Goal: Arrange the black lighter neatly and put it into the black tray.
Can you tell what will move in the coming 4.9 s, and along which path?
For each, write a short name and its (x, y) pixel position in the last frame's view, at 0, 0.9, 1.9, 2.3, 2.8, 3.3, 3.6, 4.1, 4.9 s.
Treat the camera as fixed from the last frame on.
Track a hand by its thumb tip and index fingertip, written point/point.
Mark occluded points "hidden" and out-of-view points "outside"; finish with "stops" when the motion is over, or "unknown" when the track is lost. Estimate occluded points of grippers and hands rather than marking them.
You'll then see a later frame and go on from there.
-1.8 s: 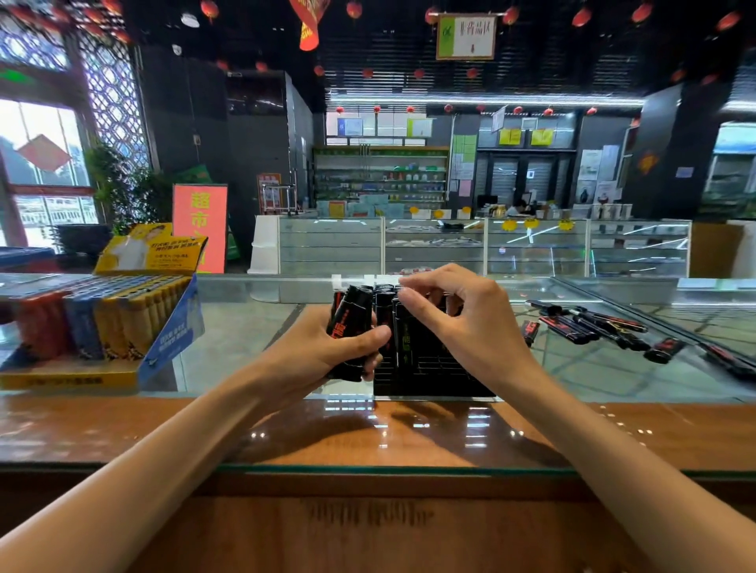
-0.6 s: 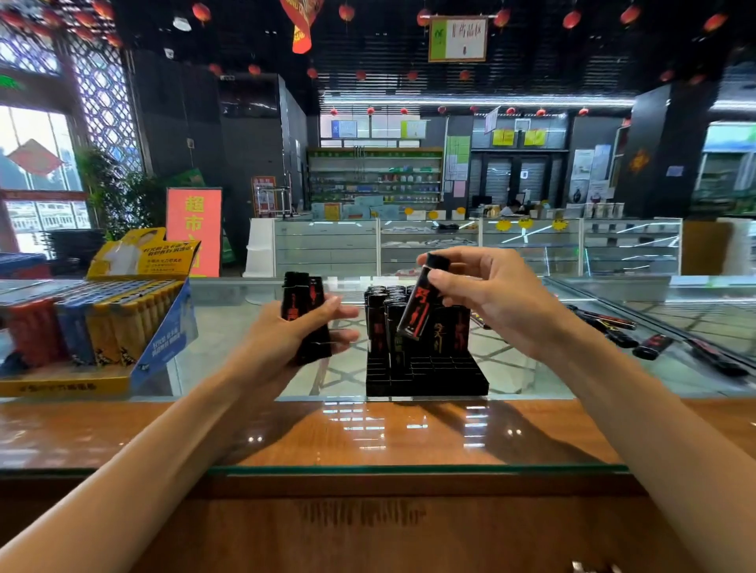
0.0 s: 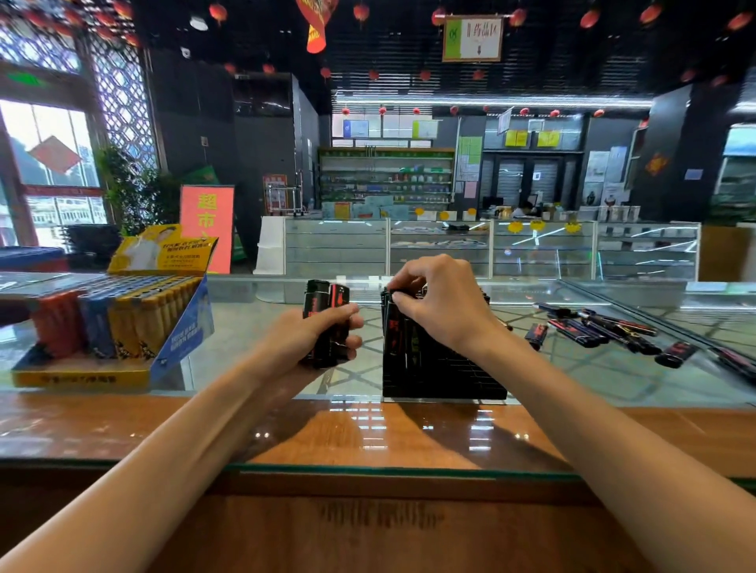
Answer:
black lighter with red lettering: (337, 324) (375, 311) (417, 322) (413, 329) (397, 309) (393, 337) stops
black lighter with red lettering: hidden hidden (348, 321) (330, 316) (339, 326) (346, 322) (353, 319) (372, 304) (491, 312)
black lighter with red lettering: hidden hidden hidden (316, 325) (321, 333) (320, 333) (322, 334) (318, 331) (351, 324)
left hand: (360, 309)/(363, 310) (365, 298)/(391, 307) (381, 328)/(360, 337) (354, 286)/(368, 303) (348, 304)/(366, 314) (350, 303)/(366, 311) (356, 303)/(374, 311) (347, 294)/(370, 309) (366, 315)/(372, 307)
right hand: (392, 290)/(387, 284) (386, 280)/(378, 282) (421, 314)/(419, 309) (412, 327)/(408, 320) (384, 284)/(385, 266) (383, 300)/(382, 292) (382, 302)/(377, 296) (387, 279)/(383, 273) (493, 292)/(486, 279)

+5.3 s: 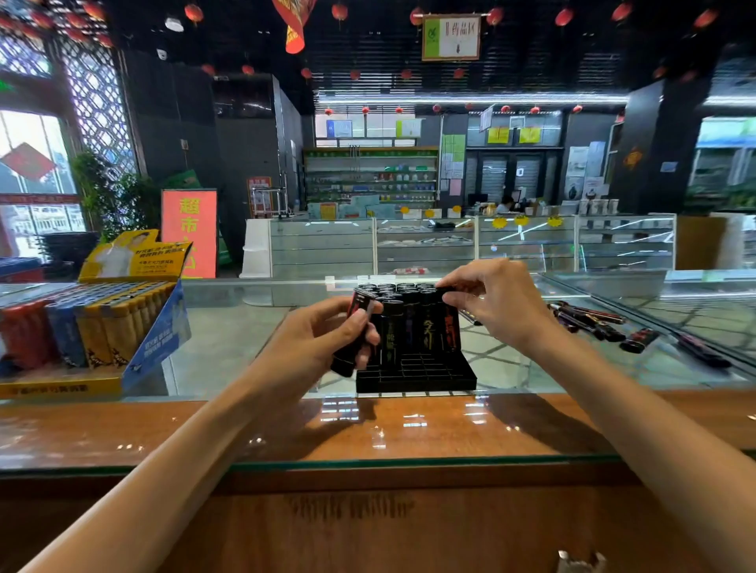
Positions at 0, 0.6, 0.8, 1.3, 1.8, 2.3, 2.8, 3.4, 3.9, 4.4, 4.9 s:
black lighter with red lettering: (353, 333) (384, 330) (388, 341) (381, 339) (382, 282) (366, 333) stops
left hand: (366, 319)/(383, 310) (379, 333)/(397, 317) (387, 338)/(399, 319) (386, 360)/(380, 317) (338, 399)/(352, 381) (340, 398)/(350, 381) (339, 399)/(351, 381) (343, 379)/(353, 366) (529, 318)/(516, 329) (556, 302)/(540, 319) (577, 325)/(564, 321)
right hand: (442, 296)/(435, 283) (444, 309)/(441, 284) (424, 289)/(414, 260) (390, 361)/(372, 329) (367, 296)/(378, 283) (351, 324)/(350, 291) (359, 331)/(359, 304) (520, 313)/(514, 290) (715, 389)/(720, 378) (722, 374)/(718, 366) (724, 372)/(723, 367)

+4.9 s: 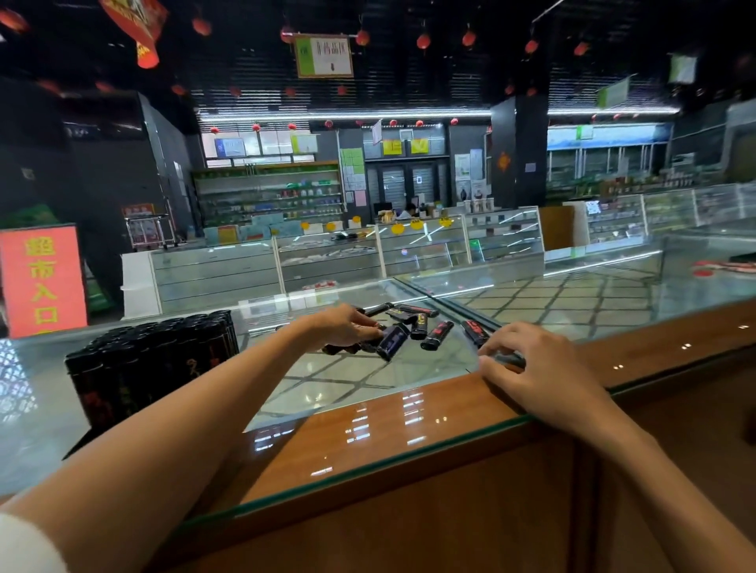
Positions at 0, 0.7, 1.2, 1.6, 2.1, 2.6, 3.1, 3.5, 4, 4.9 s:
black lighter with red lettering: hidden hidden hidden (396, 347) (281, 375) (100, 403) (169, 351) (193, 348) (178, 341) (195, 364)
black lighter with dark lettering: hidden hidden hidden hidden (271, 395) (72, 445) outside outside outside outside
black lighter with purple lettering: hidden hidden hidden hidden (253, 361) (40, 400) outside outside outside outside
left hand: (382, 328)/(379, 325) (416, 357)/(368, 350) (410, 344)/(404, 331) (415, 354)/(404, 334) (320, 379)/(326, 364) (128, 407)/(147, 389) outside/(1, 380) outside/(20, 402) outside/(22, 410) (18, 415)/(55, 412)
right hand: (473, 356)/(475, 350) (473, 358)/(474, 354) (464, 373)/(472, 359) (465, 372)/(474, 363) (304, 330)/(301, 338) (151, 370)/(148, 351) (217, 363)/(207, 347) (217, 367)/(208, 354) (218, 328)/(187, 345) (210, 360)/(218, 343)

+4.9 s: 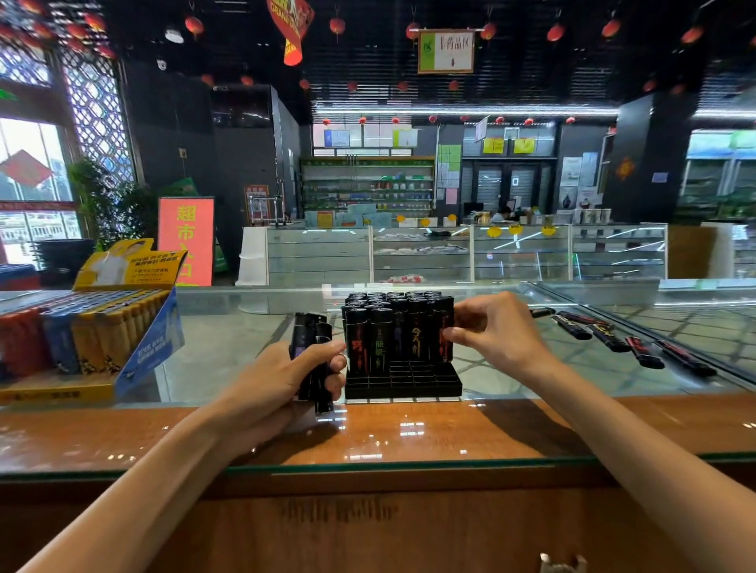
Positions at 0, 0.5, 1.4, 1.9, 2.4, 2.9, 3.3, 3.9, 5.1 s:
black lighter with dark lettering: (323, 367) (363, 367) (409, 321) (407, 336) hidden hidden hidden hidden hidden
black lighter with purple lettering: (304, 352) (345, 351) (325, 344) (356, 352) (362, 349) (399, 325) (413, 325) (402, 338) (399, 344)
black lighter with red lettering: hidden (329, 351) (313, 343) (333, 348) (335, 347) (331, 354) (308, 360) (341, 354) (431, 301)
left hand: (347, 347)/(349, 350) (365, 349)/(387, 344) (349, 334)/(359, 337) (349, 337)/(369, 343) (352, 342)/(374, 343) (346, 337)/(368, 339) (320, 337)/(336, 347) (343, 358)/(360, 341) (330, 408)/(343, 394)
right hand: (438, 333)/(440, 319) (443, 325)/(453, 324) (410, 296)/(406, 283) (399, 312)/(395, 296) (406, 295)/(397, 275) (408, 301)/(402, 293) (415, 297)/(418, 284) (404, 322)/(394, 283) (432, 287)/(422, 299)

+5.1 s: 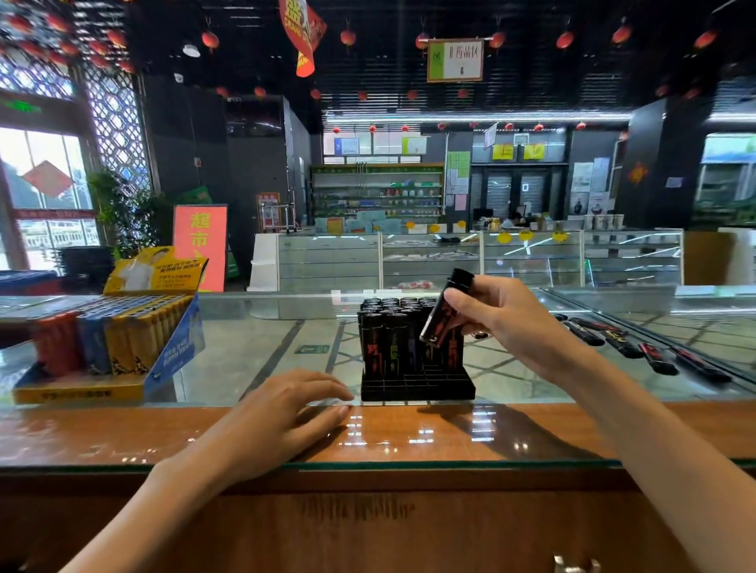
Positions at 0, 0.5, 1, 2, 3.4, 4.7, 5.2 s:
black lighter with red lettering: (445, 307) (426, 326) (371, 352) stops
black lighter with gold lettering: hidden hidden hidden (589, 344) (589, 344) hidden (597, 363)
left hand: (348, 410)/(359, 396) (347, 415)/(360, 400) (345, 414)/(360, 398) (468, 380)/(477, 372) (595, 333)/(594, 327) (600, 365)/(585, 358) (611, 347)/(610, 353)
right hand: (446, 294)/(436, 305) (423, 308)/(424, 291) (364, 336)/(361, 309) (677, 344)/(671, 330) (740, 376)/(732, 374) (748, 380)/(737, 376) outside

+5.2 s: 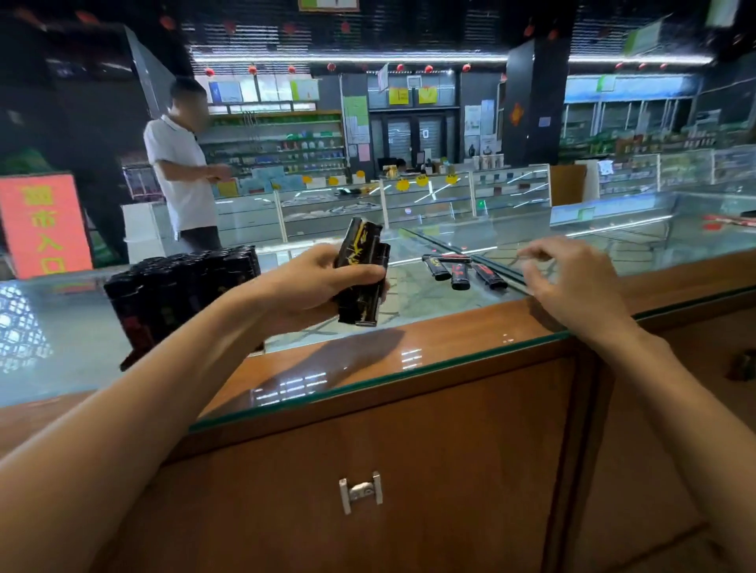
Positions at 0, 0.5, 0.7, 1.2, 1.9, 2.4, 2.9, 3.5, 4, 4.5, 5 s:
black lighter with gold lettering: (358, 254) (181, 311) (146, 316) (176, 269) (215, 271) (199, 291) (195, 278) (209, 299) (169, 306) (169, 306) hidden
black lighter with gold lettering: (367, 289) (189, 368) (132, 377) (84, 360) (63, 342) (57, 351) (62, 341) (65, 341) (59, 357) (105, 283) (202, 300)
black lighter with blue lettering: hidden hidden hidden (73, 352) (56, 353) (52, 353) (52, 354) (55, 351) (57, 353) (59, 354) (69, 362)
black lighter: hidden hidden hidden (168, 294) (329, 319) stops
left hand: (381, 271)/(384, 277) (220, 332)/(226, 330) (179, 350)/(175, 346) (129, 362)/(125, 356) (97, 330)/(112, 337) (98, 331)/(112, 339) (96, 333)/(119, 333) (92, 333)/(122, 331) (85, 336)/(135, 330) (68, 310)/(132, 323) (89, 312)/(140, 319)
right hand: (524, 261)/(519, 252) (156, 307)/(127, 275) (151, 327)/(119, 311) (209, 275)/(182, 263) (217, 281)/(223, 265) (204, 299)/(192, 246) (196, 263)/(182, 225) (207, 275)/(204, 249) (133, 263)/(132, 238) (133, 262)/(133, 245) (206, 277)/(202, 256)

